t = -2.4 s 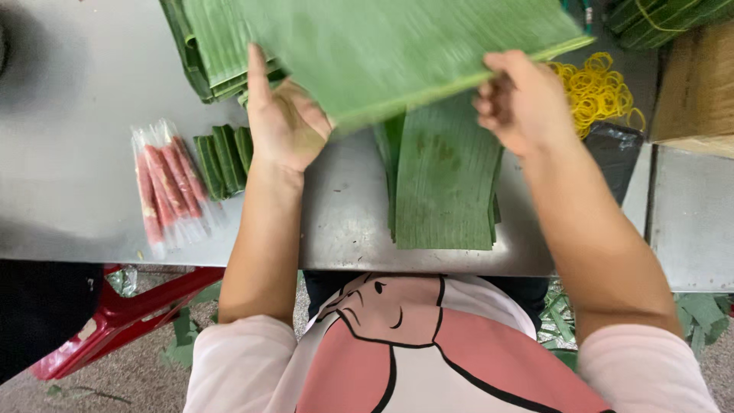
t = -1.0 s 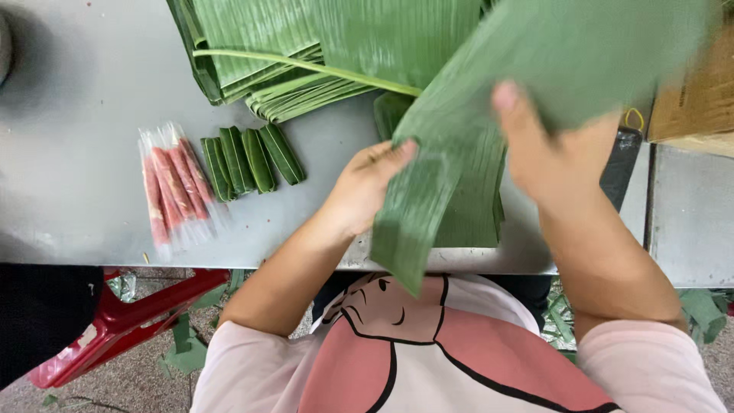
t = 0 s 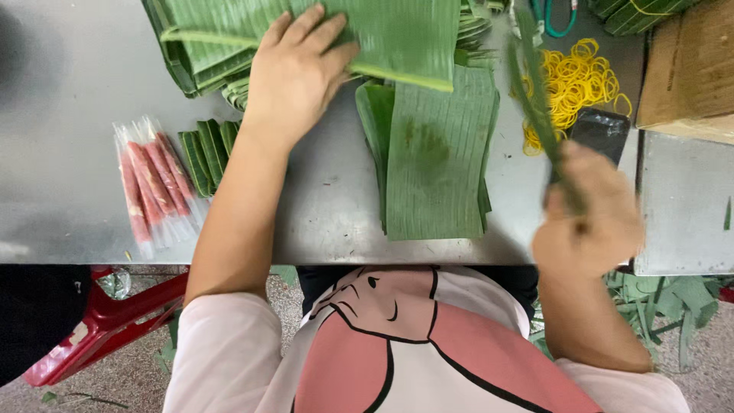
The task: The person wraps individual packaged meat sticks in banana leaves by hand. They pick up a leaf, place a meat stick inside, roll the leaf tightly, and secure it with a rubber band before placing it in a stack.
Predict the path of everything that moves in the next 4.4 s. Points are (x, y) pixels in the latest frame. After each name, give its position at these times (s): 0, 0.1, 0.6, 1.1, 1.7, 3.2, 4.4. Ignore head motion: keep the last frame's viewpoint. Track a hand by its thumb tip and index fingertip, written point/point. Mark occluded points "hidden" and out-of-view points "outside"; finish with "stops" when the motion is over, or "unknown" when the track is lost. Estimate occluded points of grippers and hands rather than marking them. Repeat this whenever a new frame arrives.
torn dark banana leaf strip: (539, 109) (472, 110) (434, 138) (434, 138) (434, 138) (446, 136) (438, 146)
pink meat stick in clear wrapper: (131, 193) (131, 193) (131, 193) (129, 186) (387, 187) hidden hidden
left hand: (350, 75)/(352, 46) (342, 39)/(346, 20) (104, 170)/(91, 180) (124, 179)/(121, 184) (350, 195)/(346, 175) (423, 178)/(424, 160) (421, 166)/(417, 151)
right hand: (547, 174)/(554, 157) (478, 194)/(470, 174) (421, 214)/(406, 187) (417, 217)/(401, 190) (435, 215)/(434, 162) (442, 195)/(443, 172) (453, 175)/(445, 157)

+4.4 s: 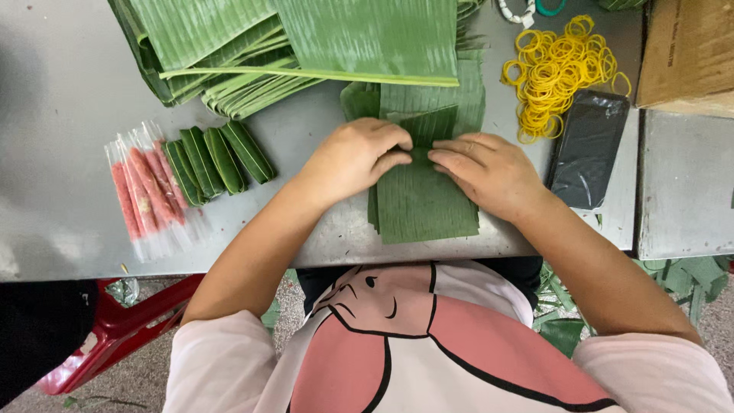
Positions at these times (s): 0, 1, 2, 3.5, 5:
torn dark banana leaf strip: (424, 138) (418, 174) hidden hidden hidden
banana leaf wrapper with dark blotch: (427, 201) (432, 160) (427, 139) (417, 146) (441, 242)
left hand: (409, 159)/(405, 143) (415, 224)/(413, 218) (413, 161)/(413, 147) (425, 154)/(428, 108) (430, 227)/(443, 165)
right hand: (443, 166)/(434, 149) (450, 239)/(434, 178) (434, 174)/(436, 151) (457, 146)/(449, 82) (430, 245)/(423, 205)

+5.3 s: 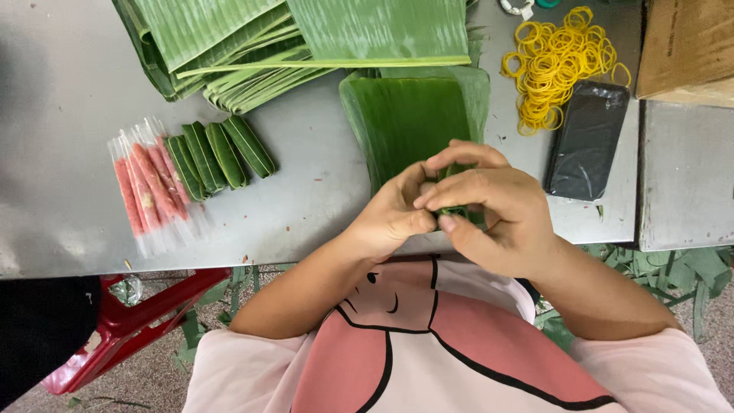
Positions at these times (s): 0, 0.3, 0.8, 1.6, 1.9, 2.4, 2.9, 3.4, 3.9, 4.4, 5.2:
banana leaf wrapper with dark blotch: (452, 201) (457, 207) (464, 216) (443, 214) (432, 206) (427, 187) (414, 165) (385, 197) (412, 185) (372, 240) (199, 166)
yellow rubber band: hidden hidden hidden hidden hidden (459, 177) (406, 164) (383, 205) (405, 188) (373, 240) hidden
left hand: (423, 219)/(457, 172) (436, 233)/(475, 225) (442, 249)/(470, 181) (450, 248)/(431, 171) (441, 250)/(421, 157) (436, 265)/(441, 141) (417, 222)/(410, 119) (431, 224)/(338, 156) (432, 222)/(395, 127) (372, 282)/(382, 179) (395, 188)/(398, 150)
right hand: (441, 220)/(434, 205) (434, 235)/(440, 218) (481, 190)/(460, 175) (513, 78)/(519, 72) (552, 70)/(553, 68) (467, 152)/(468, 149) (429, 217)/(436, 212) (479, 183)/(434, 148) (438, 233)/(410, 183) (430, 197)/(422, 194) (511, 208)/(522, 198)

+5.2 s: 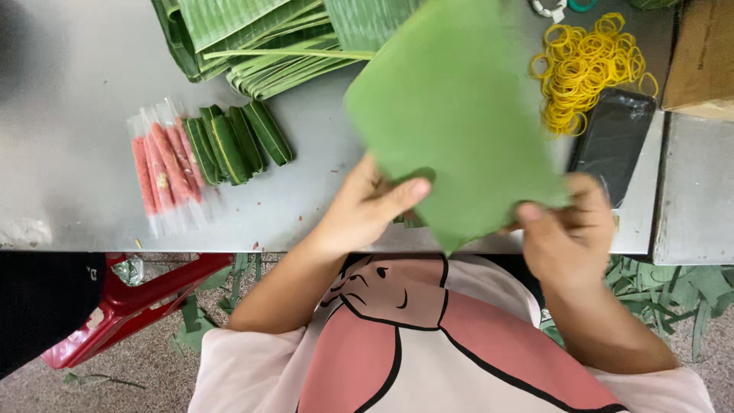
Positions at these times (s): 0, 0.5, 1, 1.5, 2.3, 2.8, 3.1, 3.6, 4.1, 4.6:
large banana leaf with pale rib: (367, 23) (367, 23) (412, 2) outside hidden hidden hidden hidden hidden hidden
smooth green banana leaf wrapper: (459, 126) (451, 144) (417, 126) stops
torn dark banana leaf strip: hidden hidden hidden (252, 57) outside (477, 106) (430, 193) (450, 230) (452, 218) (463, 133)
pink meat stick in clear wrapper: (145, 178) (145, 178) (145, 178) (145, 178) (145, 178) (145, 178) (145, 178) (145, 178) (145, 178) (144, 157)
left hand: (418, 183)/(421, 147) (432, 155)/(414, 87) (276, 7)/outside outside (38, 180)/(37, 195) (407, 101)/(444, 118) (452, 143)/(467, 140) (452, 235)/(453, 222) (406, 252)/(402, 229) (152, 170)/(133, 168)
right hand: (531, 210)/(542, 201) (533, 62)/(552, 32) outside outside outside (473, 108)/(478, 58) (478, 172)/(462, 153) (467, 185)/(487, 185) (465, 197)/(455, 193) (449, 218)/(426, 192)

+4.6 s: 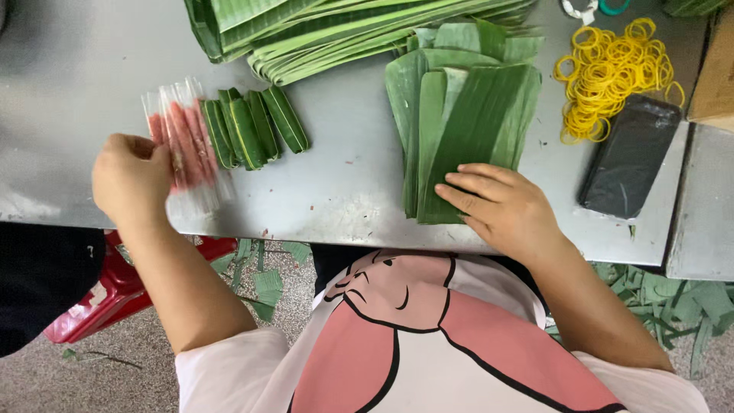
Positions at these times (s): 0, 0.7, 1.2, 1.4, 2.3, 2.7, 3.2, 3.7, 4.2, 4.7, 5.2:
smooth green banana leaf wrapper: (432, 132) (432, 132) (432, 132) (432, 132) (432, 132) (432, 132) (432, 132) (432, 132) (432, 132) (464, 161) (468, 125)
torn dark banana leaf strip: (479, 132) (479, 132) (479, 132) (485, 129) (487, 133) (488, 134) (486, 135) (479, 118) (472, 103) (453, 120) (459, 153)
pink meat stick in clear wrapper: (158, 138) (474, 173) (479, 177) (477, 175) hidden hidden hidden hidden hidden (432, 124) hidden
left hand: (165, 151)/(146, 149) (431, 164)/(438, 167) (441, 191)/(439, 176) (436, 219)/(448, 187) (443, 200)/(451, 177) (443, 200)/(451, 184) (444, 194)/(450, 175) (446, 165)/(447, 150) (452, 128)/(449, 113) (425, 227)/(429, 205) (449, 191)/(438, 182)
right hand: (462, 216)/(440, 189) (504, 190)/(497, 202) (471, 190)/(487, 185) (471, 222)/(475, 186) (478, 234)/(477, 181) (484, 203)/(473, 183) (468, 201)/(472, 178) (469, 171)/(471, 145) (474, 136)/(477, 113) (466, 151)/(465, 124) (463, 210)/(459, 164)

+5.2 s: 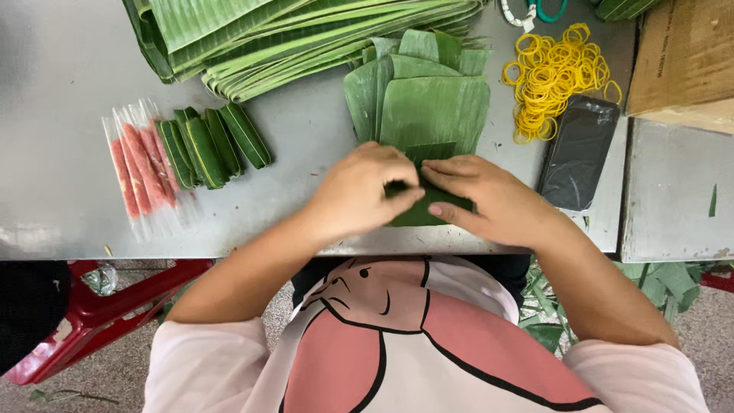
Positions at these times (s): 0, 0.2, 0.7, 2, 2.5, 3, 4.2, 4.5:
smooth green banana leaf wrapper: (431, 132) (438, 132) (444, 129) (458, 143) (450, 157) (463, 177) (479, 212) (484, 197)
left hand: (418, 196)/(407, 188) (426, 165)/(416, 156) (424, 178)/(422, 158) (460, 165)/(465, 123) (443, 187)/(448, 125) (444, 236)/(432, 135) (451, 253)/(466, 165) (450, 200)/(486, 171)
right hand: (434, 214)/(426, 169) (437, 178)/(439, 160) (436, 180)/(438, 159) (491, 157)/(498, 89) (444, 218)/(436, 172) (458, 242)/(449, 161) (483, 181)/(468, 166) (492, 191)/(478, 176)

